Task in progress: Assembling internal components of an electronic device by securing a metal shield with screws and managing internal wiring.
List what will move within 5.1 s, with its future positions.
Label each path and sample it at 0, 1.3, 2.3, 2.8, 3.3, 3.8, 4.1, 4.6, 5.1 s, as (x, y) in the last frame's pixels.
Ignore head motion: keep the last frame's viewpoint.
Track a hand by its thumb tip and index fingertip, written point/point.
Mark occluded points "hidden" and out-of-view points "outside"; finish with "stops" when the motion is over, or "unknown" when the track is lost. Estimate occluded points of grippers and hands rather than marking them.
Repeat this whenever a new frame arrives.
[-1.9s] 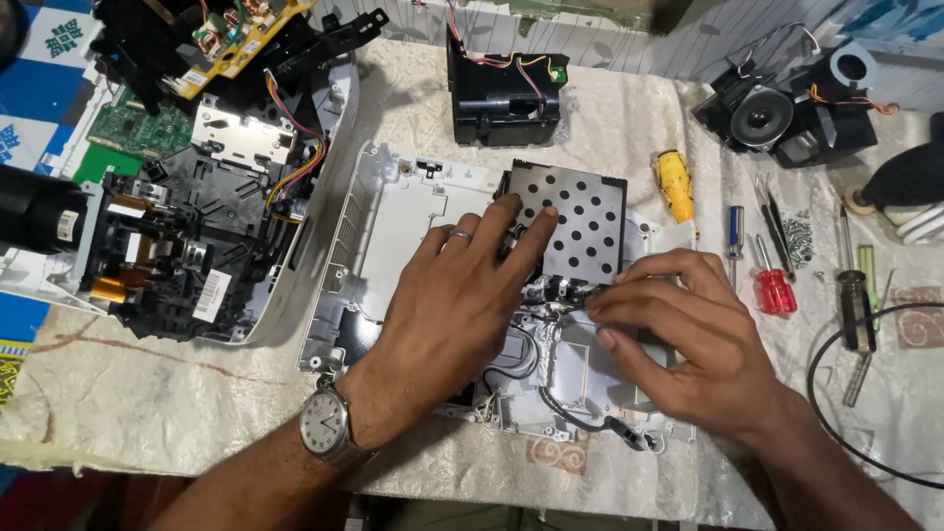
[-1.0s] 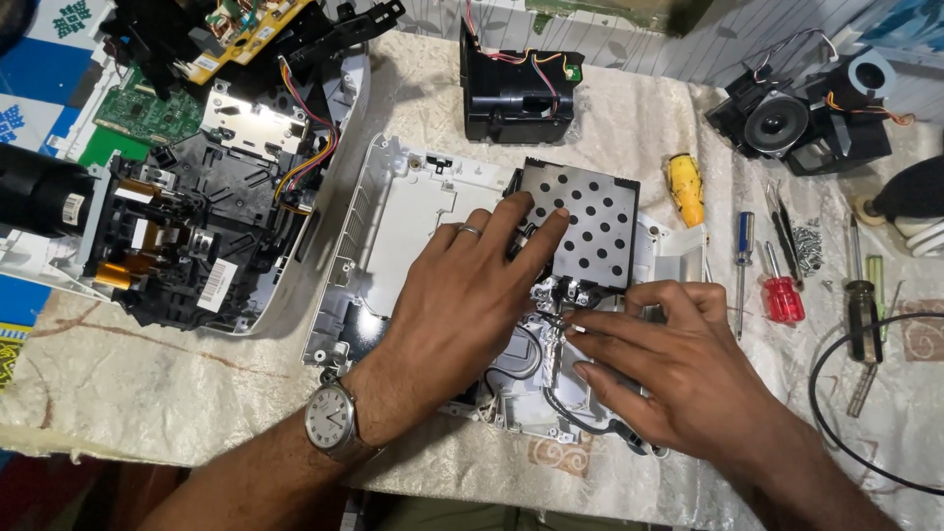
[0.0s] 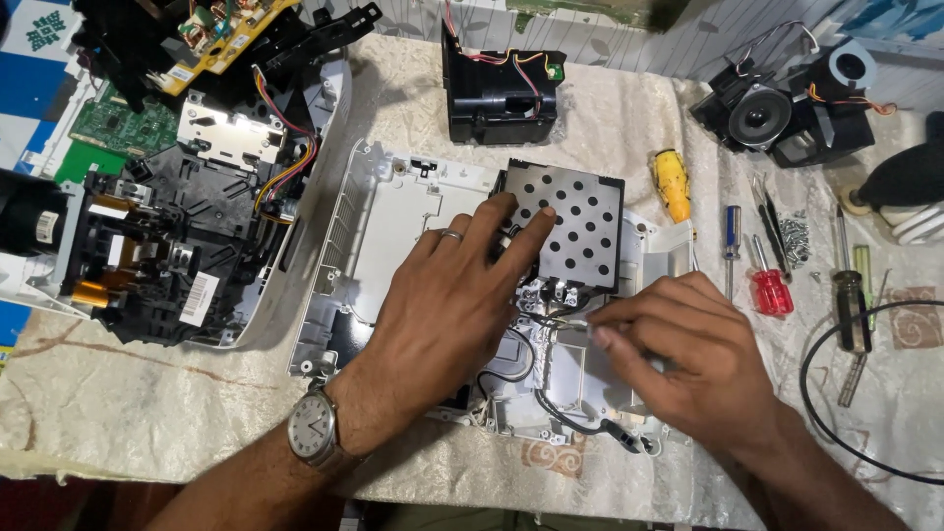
black wire bundle with white connector: (507, 236) (527, 263) (532, 258) (525, 257) (524, 268) (523, 262) (514, 256) stops
left hand: (493, 297)/(543, 211) (505, 279)/(527, 228) (503, 256)/(533, 219) (462, 264)/(519, 219) (476, 262)/(519, 248) (478, 261)/(507, 251) (472, 271)/(507, 222) (468, 265)/(497, 235) (519, 268)/(527, 245)
right hand: (601, 337)/(601, 346) (626, 283)/(622, 243) (647, 264)/(652, 213) (639, 268)/(640, 226) (632, 272)/(633, 233) (620, 281)/(620, 243) stops

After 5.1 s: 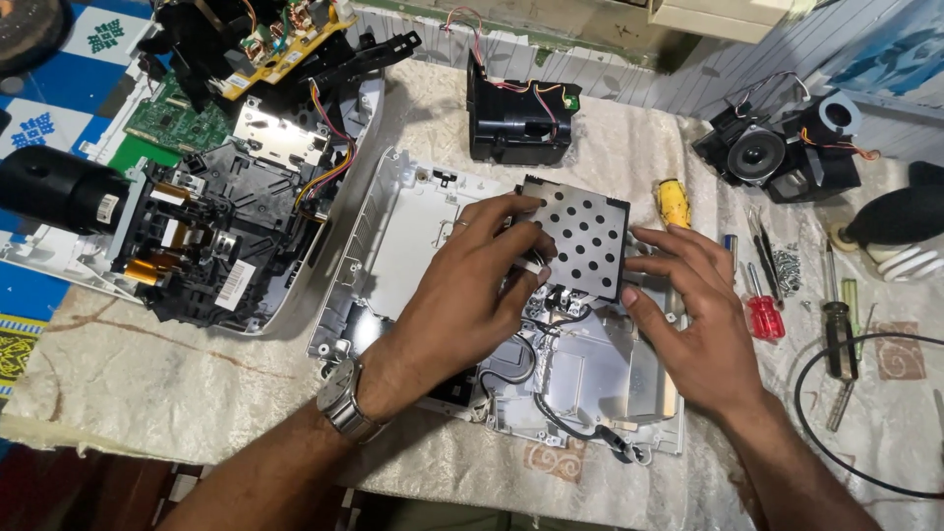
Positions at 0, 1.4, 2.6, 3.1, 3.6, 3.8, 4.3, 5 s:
yellow-handled screwdriver: (674, 207) (674, 207) (674, 207) (674, 207) (674, 207) (674, 207) (675, 221) (924, 187)
left hand: (536, 276)/(544, 255) (483, 284)/(528, 226) (573, 305)/(569, 282) (571, 309)/(566, 280) (570, 311)/(563, 283) (568, 310)/(561, 283) (548, 288)/(555, 268) (554, 272)/(549, 258)
right hand: (627, 297)/(626, 266) (636, 288)/(634, 260) (716, 250)/(700, 232) (674, 276)/(679, 245) (677, 271)/(677, 243) (718, 254)/(689, 240) (690, 268)/(692, 255) (862, 223)/(919, 184)

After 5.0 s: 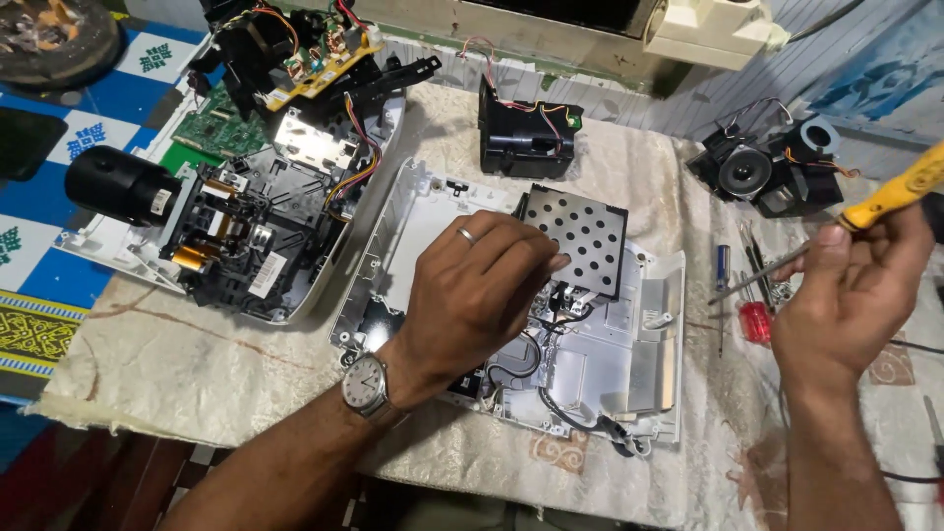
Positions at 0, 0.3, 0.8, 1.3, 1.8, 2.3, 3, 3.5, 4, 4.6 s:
yellow-handled screwdriver: (889, 196) (921, 225) (698, 138) (640, 166) (639, 176) (627, 173) (633, 215) (631, 220) (637, 201) (615, 194)
left hand: (557, 264)/(553, 251) (483, 272)/(568, 213) (574, 290)/(585, 263) (570, 288)/(560, 277) (566, 286)/(563, 272) (566, 286)/(549, 276) (583, 292)/(576, 268) (589, 282)/(583, 267) (584, 283)/(592, 252) (581, 283)/(573, 264)
right hand: (837, 228)/(884, 193) (869, 231)/(902, 248) (616, 210)/(692, 121) (586, 211)/(617, 180) (583, 219)/(616, 195) (589, 198)/(676, 91) (653, 220)/(653, 156) (680, 200)/(643, 139) (627, 227)/(675, 142) (576, 276)/(563, 235)

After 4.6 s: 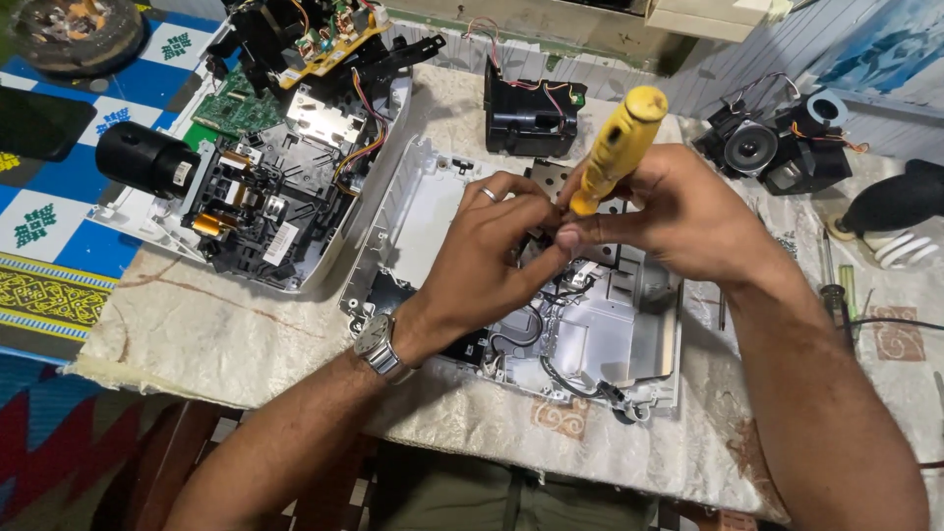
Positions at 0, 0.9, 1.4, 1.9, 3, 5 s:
yellow-handled screwdriver: (611, 159) (602, 151) (588, 129) (596, 133) (734, 67) hidden
left hand: (576, 244)/(569, 229) (560, 247)/(570, 231) (577, 253)/(563, 227) (569, 249)/(564, 215) (580, 260)/(572, 241) (733, 226)/(732, 223)
right hand: (572, 238)/(559, 200) (581, 243)/(551, 209) (576, 228)/(557, 169) (575, 228)/(554, 174) (649, 173)/(655, 108) unknown

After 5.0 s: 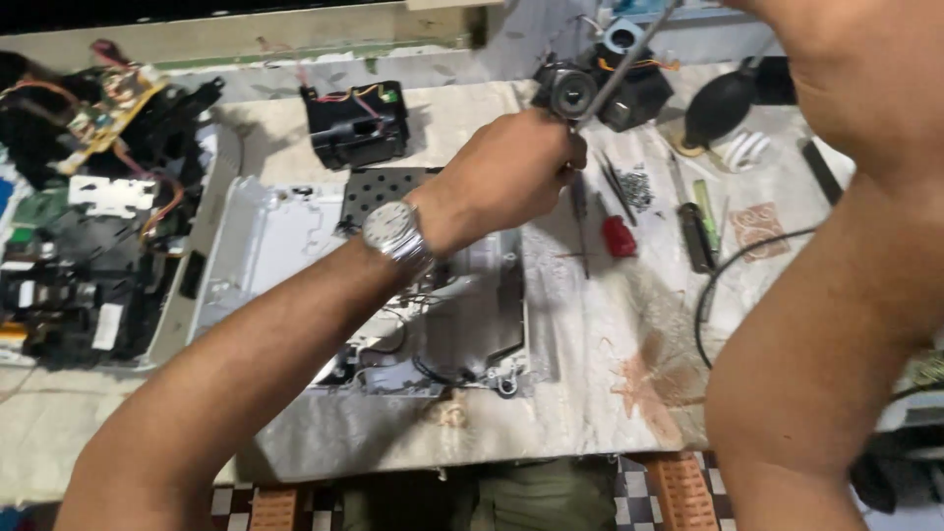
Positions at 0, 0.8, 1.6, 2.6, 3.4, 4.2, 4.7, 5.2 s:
yellow-handled screwdriver: hidden (344, 129) (352, 156) (349, 165) (324, 200) (313, 180) (321, 178) (327, 171)
left hand: (560, 178)/(561, 176) (408, 252)/(406, 247) (410, 259)/(408, 241) (413, 261)/(401, 248) (403, 262)/(407, 250) (411, 246)/(391, 234) (402, 254)/(411, 231) (399, 253)/(404, 239)

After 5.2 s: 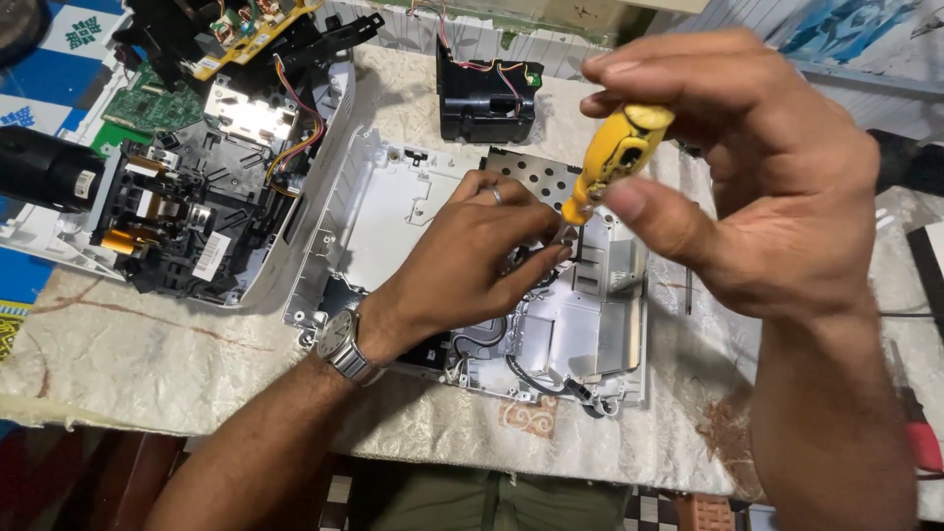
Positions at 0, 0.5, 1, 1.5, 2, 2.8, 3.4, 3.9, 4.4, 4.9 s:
yellow-handled screwdriver: (608, 168) (621, 181) (642, 163) (608, 153) (639, 121) (644, 155) (641, 156) (638, 172) (622, 165) (626, 173)
left hand: (569, 256)/(563, 240) (592, 264)/(552, 242) (574, 253)/(567, 238) (575, 258)/(550, 233) (566, 260)/(566, 243) stops
right hand: (614, 182)/(630, 79) (578, 211)/(619, 96) (580, 243)/(575, 113) (587, 232)/(554, 178) (594, 228)/(571, 184) (589, 241)/(574, 213) (586, 241)/(569, 213) (583, 261)/(561, 225) (580, 251)/(541, 158) (594, 249)/(533, 142)

